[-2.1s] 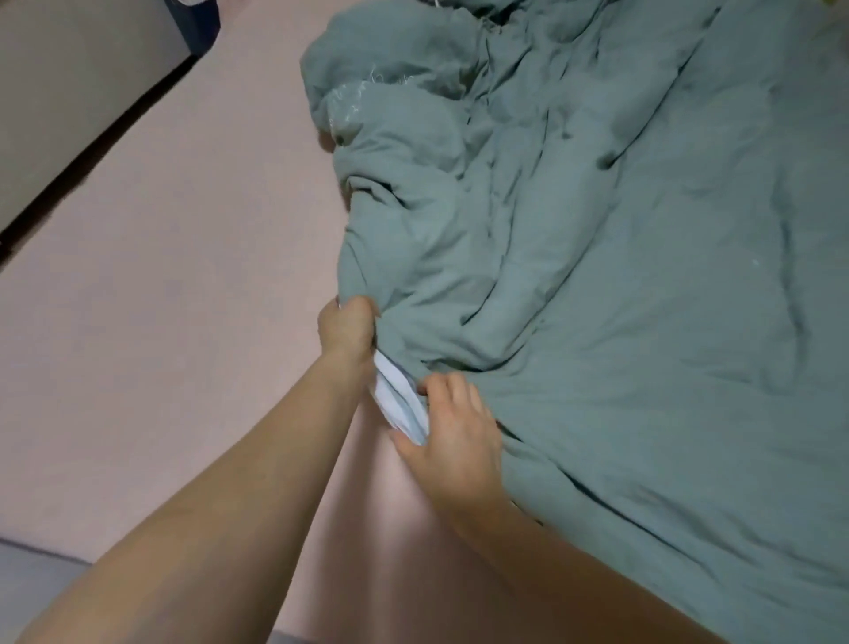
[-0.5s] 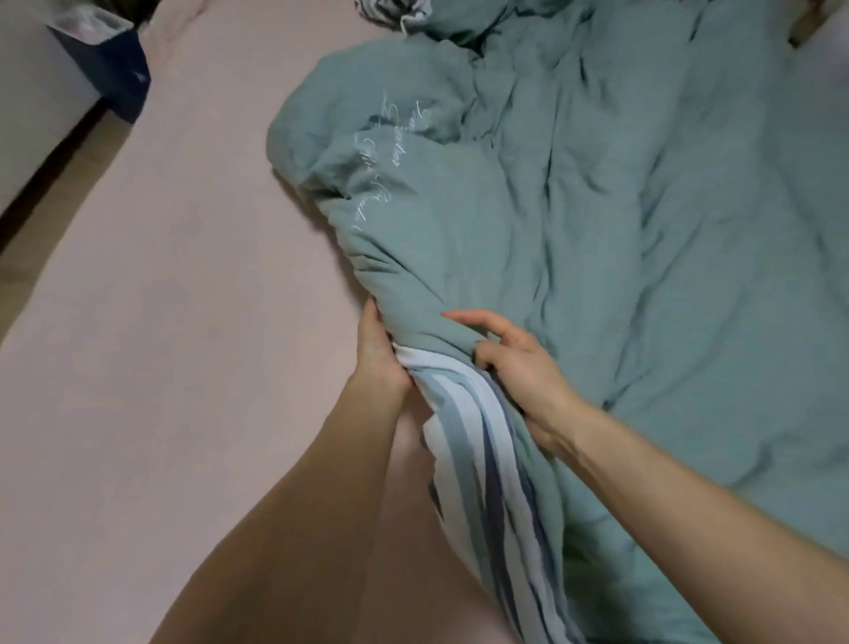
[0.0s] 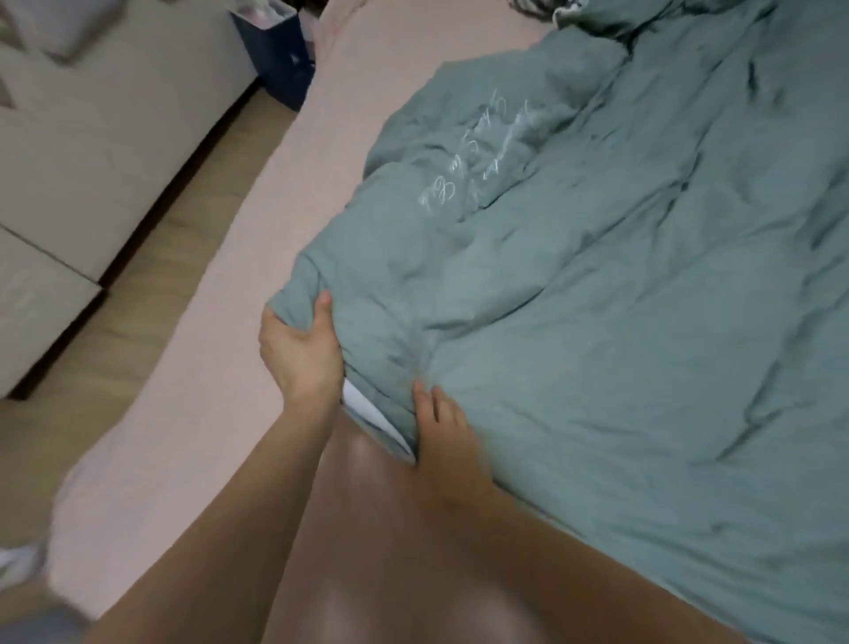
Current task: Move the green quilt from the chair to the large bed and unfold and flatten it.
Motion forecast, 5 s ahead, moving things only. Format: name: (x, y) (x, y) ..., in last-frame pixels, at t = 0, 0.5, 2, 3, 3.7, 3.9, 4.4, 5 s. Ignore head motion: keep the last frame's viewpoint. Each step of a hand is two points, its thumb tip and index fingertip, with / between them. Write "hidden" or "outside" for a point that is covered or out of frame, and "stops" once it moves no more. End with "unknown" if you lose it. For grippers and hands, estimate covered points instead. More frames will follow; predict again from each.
green quilt with striped underside: (637, 252) (549, 322) (333, 263) (333, 263) (333, 263) (333, 263) (484, 207) (530, 117)
left hand: (322, 293)/(305, 295) (283, 486)/(280, 487) outside outside (81, 194)/(132, 205) (192, 203)/(242, 207) (332, 262)/(372, 266) (420, 208)/(426, 223)
right hand: (387, 453)/(417, 381) (420, 578)/(399, 536) outside outside (59, 365)/(40, 352) (164, 340)/(161, 332) (291, 302)/(297, 326) (343, 213)/(368, 243)

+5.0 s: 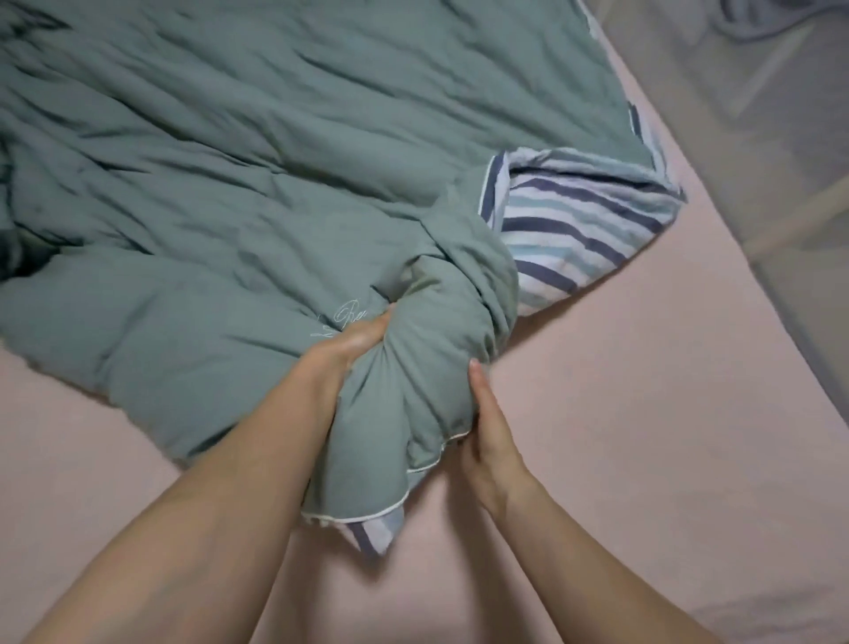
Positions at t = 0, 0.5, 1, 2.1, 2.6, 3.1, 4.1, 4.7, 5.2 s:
green quilt with striped underside: (292, 186) (316, 196) (538, 308) (748, 525) (515, 415) (449, 433) (102, 621) outside outside
left hand: (398, 307)/(389, 322) (531, 516)/(534, 397) outside outside (398, 549)/(372, 538) (318, 536)/(331, 522) outside outside outside
right hand: (460, 362)/(448, 363) (605, 400)/(630, 395) outside outside outside/(516, 611) outside/(475, 639) outside outside outside

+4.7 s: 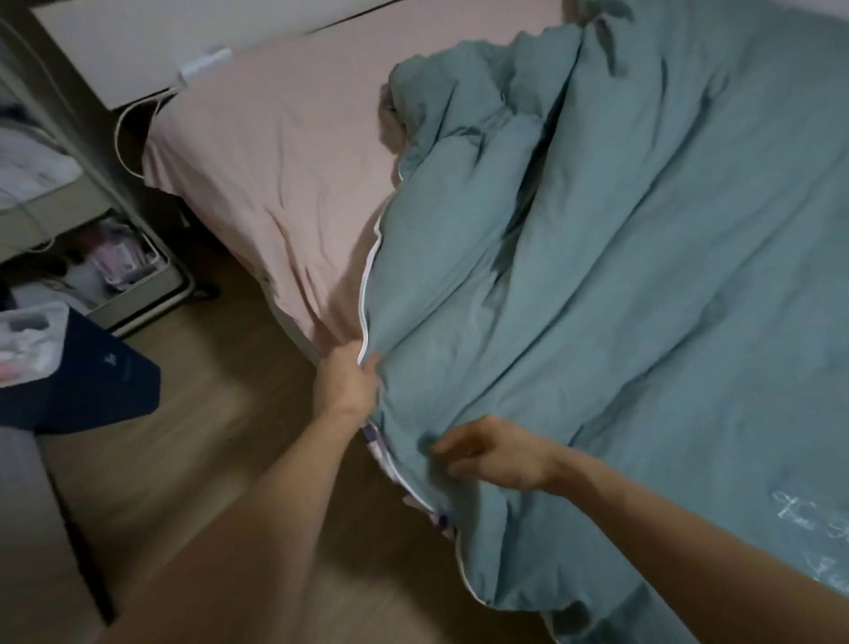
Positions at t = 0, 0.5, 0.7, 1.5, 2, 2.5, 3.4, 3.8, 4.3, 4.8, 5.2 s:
green quilt with striped underside: (650, 279) (579, 154) (562, 147) (520, 67) (409, 73) outside (314, 34) (302, 34) (253, 16) (261, 42) (245, 34)
left hand: (376, 357)/(377, 356) (361, 221)/(350, 230) (398, 164)/(390, 202) (325, 89)/(342, 77) (255, 151)/(269, 150) (132, 3)/(132, 14) (194, 80)/(177, 55) (171, 63)/(188, 60) (114, 98)/(118, 89) (157, 106)/(153, 121) (125, 116)/(91, 122)
right hand: (452, 471)/(435, 458) (416, 206)/(443, 184) (409, 192)/(457, 154) (384, 75)/(395, 72) (310, 118)/(318, 122) (164, 40)/(141, 27) (211, 54)/(234, 64) (218, 60)/(247, 72) (156, 87)/(172, 93) (154, 124)/(174, 96) (147, 122)/(167, 104)

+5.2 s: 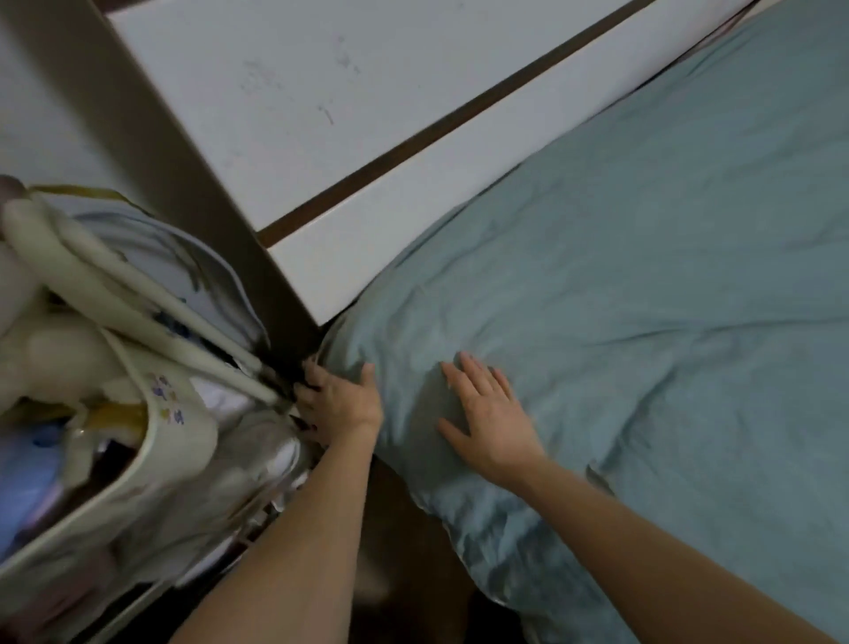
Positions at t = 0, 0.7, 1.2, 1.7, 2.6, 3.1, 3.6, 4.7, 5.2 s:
green quilt with striped underside: (677, 319) (745, 424) outside outside outside outside outside outside (777, 259)
left hand: (364, 362)/(305, 363) (356, 434)/(331, 455) outside outside outside outside outside (634, 350)/(617, 297) (614, 257)/(607, 219)
right hand: (435, 415)/(444, 358) (502, 568)/(479, 519) outside outside outside outside outside (701, 375)/(718, 341) (623, 246)/(629, 224)

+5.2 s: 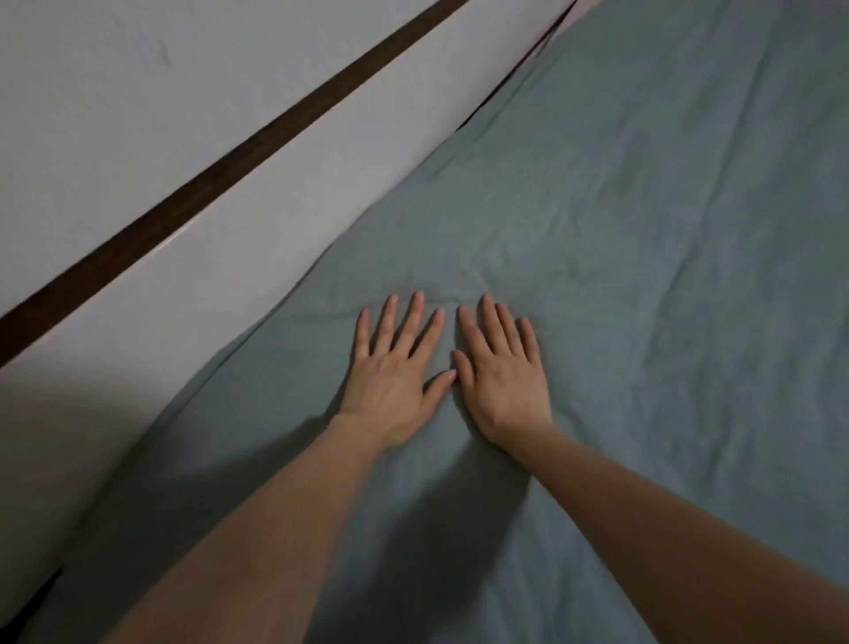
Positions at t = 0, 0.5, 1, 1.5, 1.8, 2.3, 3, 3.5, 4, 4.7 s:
green quilt with striped underside: (650, 319) (830, 338) outside outside outside hidden hidden hidden hidden hidden
left hand: (452, 368)/(437, 311) (612, 355)/(578, 307) (822, 454)/(776, 390) outside outside unknown
right hand: (459, 351)/(468, 309) outside outside outside outside unknown

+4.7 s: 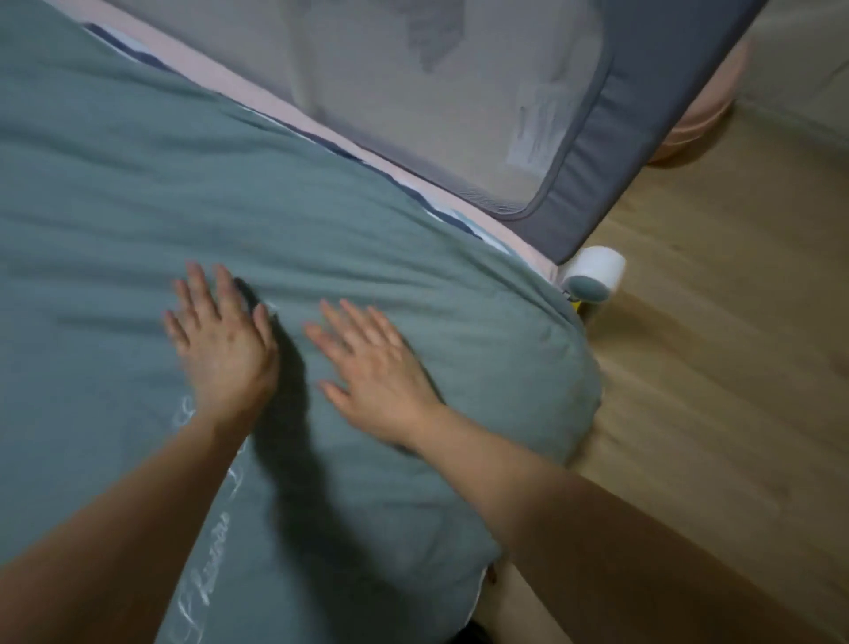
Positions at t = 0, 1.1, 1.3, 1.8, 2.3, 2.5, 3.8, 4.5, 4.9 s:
green quilt with striped underside: (199, 292) outside outside outside outside outside outside stops
left hand: (259, 308)/(214, 271) (173, 173)/(129, 152) (166, 150)/(115, 131) (87, 195)/(28, 205) (78, 175)/(26, 190) (209, 112)/(186, 95) unknown
right hand: (324, 378)/(317, 325) (166, 128)/(218, 102) (154, 89)/(161, 93) (116, 138)/(93, 112) (162, 73)/(170, 67) (194, 73)/(188, 67) unknown

